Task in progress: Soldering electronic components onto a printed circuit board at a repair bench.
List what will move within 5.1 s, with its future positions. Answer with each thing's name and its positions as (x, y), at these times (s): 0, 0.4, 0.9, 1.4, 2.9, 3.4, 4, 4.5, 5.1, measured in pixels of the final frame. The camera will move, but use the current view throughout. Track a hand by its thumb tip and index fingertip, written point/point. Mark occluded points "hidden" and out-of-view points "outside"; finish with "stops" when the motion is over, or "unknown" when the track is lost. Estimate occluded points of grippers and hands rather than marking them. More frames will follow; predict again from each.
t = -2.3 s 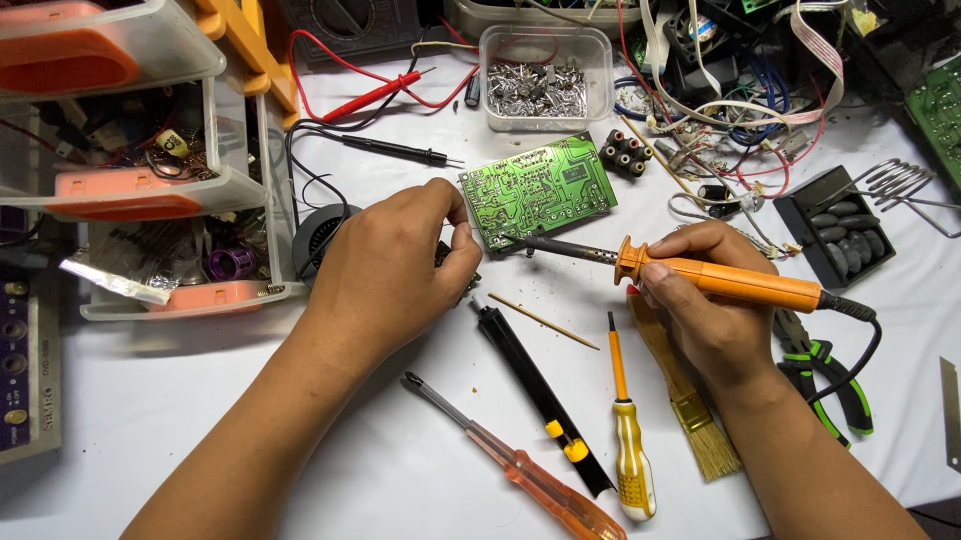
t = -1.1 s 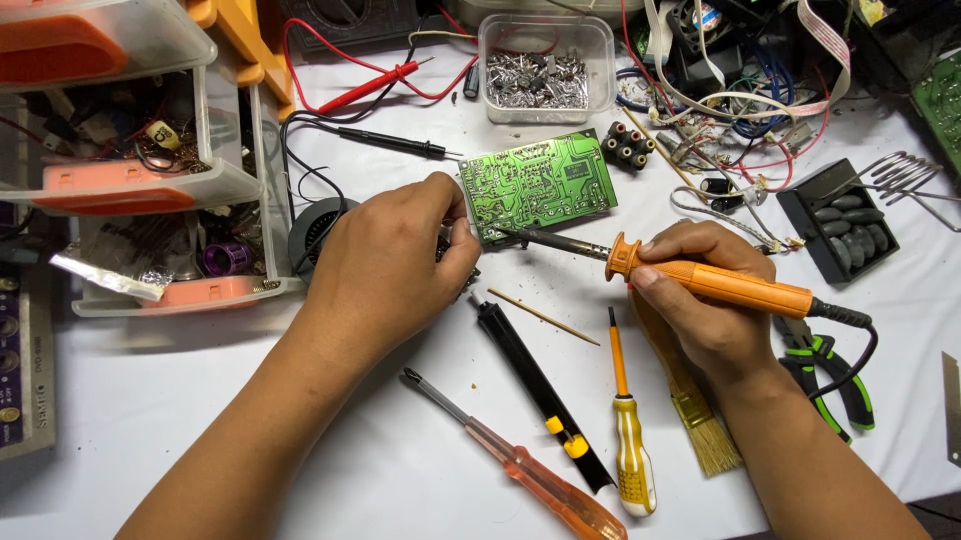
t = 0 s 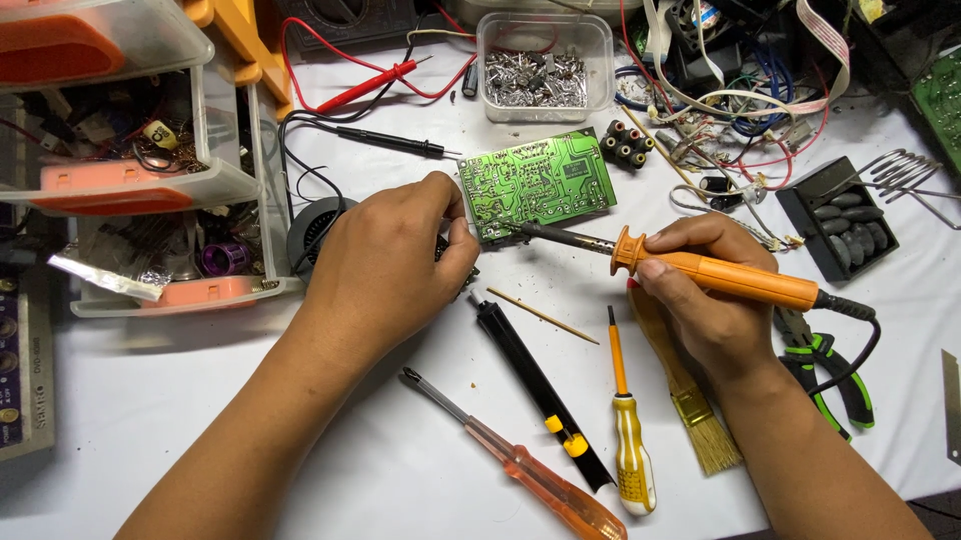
orange soldering iron: (695, 270) (692, 269) (699, 270) (696, 274) (806, 254) (813, 249) (809, 244) (823, 251) (726, 262)
left hand: (456, 225)/(440, 223) (455, 224)/(441, 223) (456, 226)/(443, 222) (460, 234)/(447, 230) (481, 240)/(515, 217) (480, 245)/(515, 220) (476, 239)/(514, 219) (482, 238)/(513, 213) (456, 229)/(452, 229)
right hand: (647, 266)/(654, 248) (648, 264)/(653, 247) (653, 266)/(659, 250) (651, 270)/(656, 252) (779, 233)/(786, 223) (794, 230)/(800, 218) (787, 227)/(802, 214) (805, 234)/(815, 220) (683, 253)/(686, 239)

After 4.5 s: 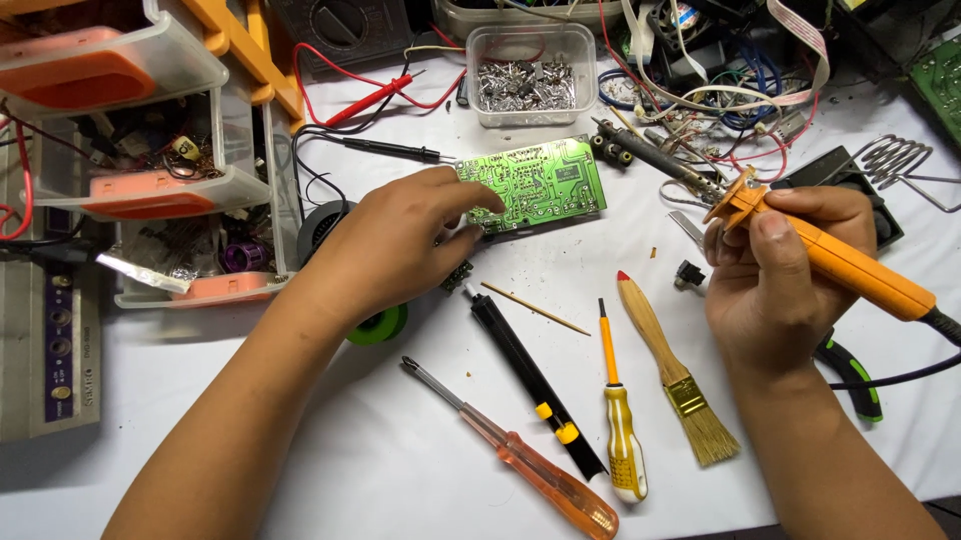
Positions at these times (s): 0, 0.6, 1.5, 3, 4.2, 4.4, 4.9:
orange soldering iron: (788, 235) (697, 251) (669, 258) stops
left hand: (469, 234)/(498, 211) (443, 226)/(439, 226) (445, 228)/(442, 226) (437, 222)/(438, 219) stops
right hand: (768, 219)/(782, 207) (656, 243)/(660, 230) (631, 246)/(634, 237) stops

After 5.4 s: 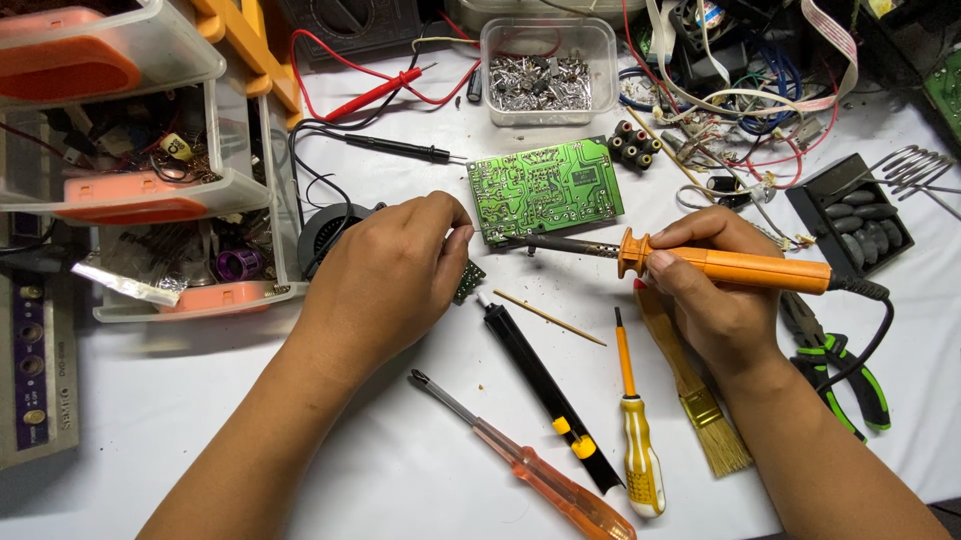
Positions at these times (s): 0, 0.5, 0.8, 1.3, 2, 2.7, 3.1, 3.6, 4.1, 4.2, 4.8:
left hand: (455, 227)/(455, 226) (458, 228)/(455, 228) (458, 239)/(446, 238) (458, 237)/(443, 237) (458, 237)/(444, 240) (455, 240)/(443, 238) (455, 238)/(442, 239) (455, 238)/(443, 240) (453, 233)/(438, 238) (454, 234)/(439, 237) (462, 237)/(447, 238)

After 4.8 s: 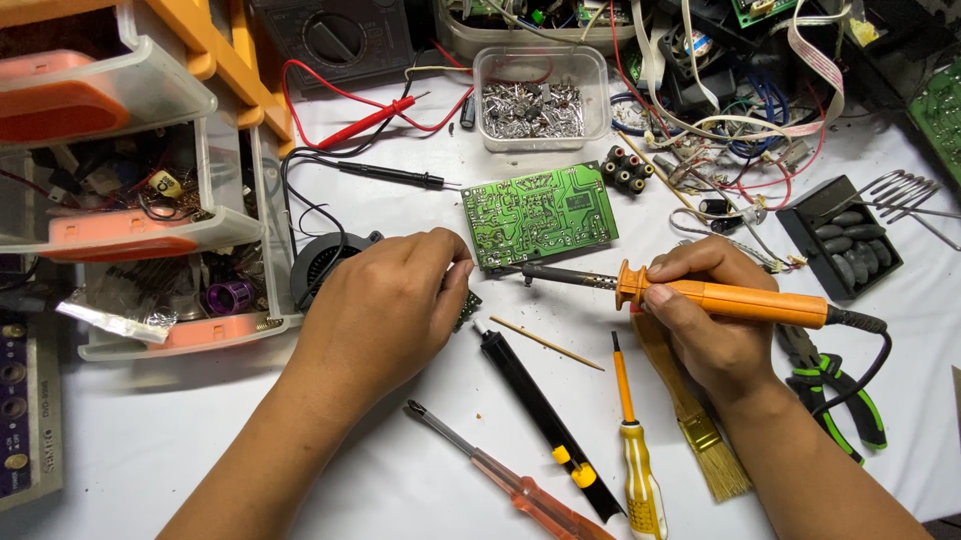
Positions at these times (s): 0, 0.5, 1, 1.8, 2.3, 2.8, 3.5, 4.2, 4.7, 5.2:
orange soldering iron: (701, 297) (700, 296) (698, 296) (697, 298) (698, 298) (697, 293) (724, 290) (792, 276) (798, 282) (951, 329)
small light-green circuit board: (539, 216) (539, 216) (539, 216) (539, 216) (539, 216) (539, 216) (539, 216) (547, 221) (548, 225) (561, 237)
left hand: (458, 268)/(443, 269) (460, 269)/(445, 270) (462, 268)/(449, 268) (454, 263)/(445, 261) (454, 263)/(445, 261) (453, 265)/(444, 263) (455, 258)/(444, 264) (487, 289)/(482, 275) (480, 273)/(481, 264) (508, 295)/(506, 283)
right hand: (655, 290)/(660, 278) (651, 290)/(655, 276) (652, 289)/(657, 276) (650, 294)/(655, 281) (654, 293)/(657, 279) (652, 285)/(654, 276) (683, 281)/(684, 270) (757, 260)/(761, 253) (767, 262)/(764, 254) (919, 303)/(910, 280)

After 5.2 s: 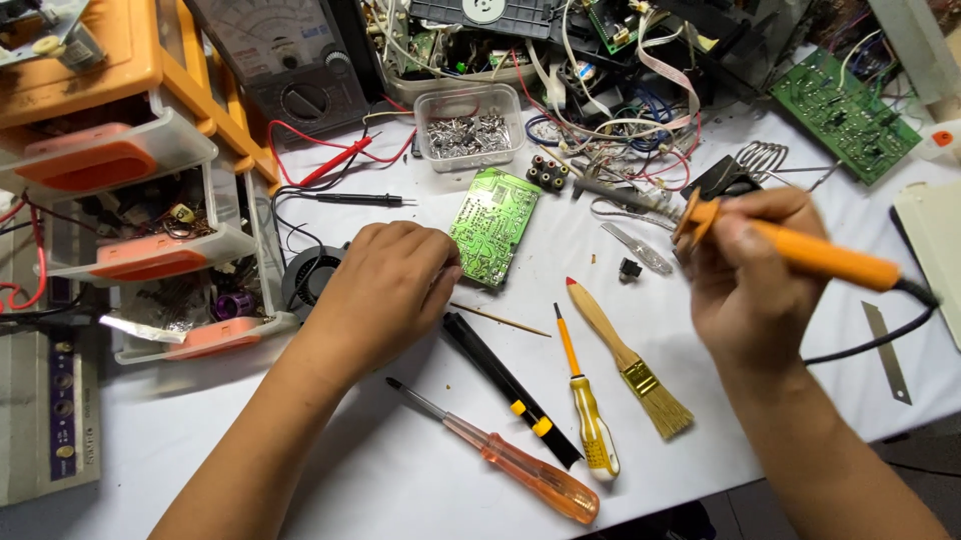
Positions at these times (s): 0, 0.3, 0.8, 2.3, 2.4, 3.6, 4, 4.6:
orange soldering iron: (754, 237) (686, 290) (661, 302) (655, 300) (655, 300) (655, 298) (656, 301) (652, 310)
right hand: (726, 221)/(725, 209) (651, 277)/(651, 270) (629, 292)/(628, 292) (624, 294)/(624, 289) stops

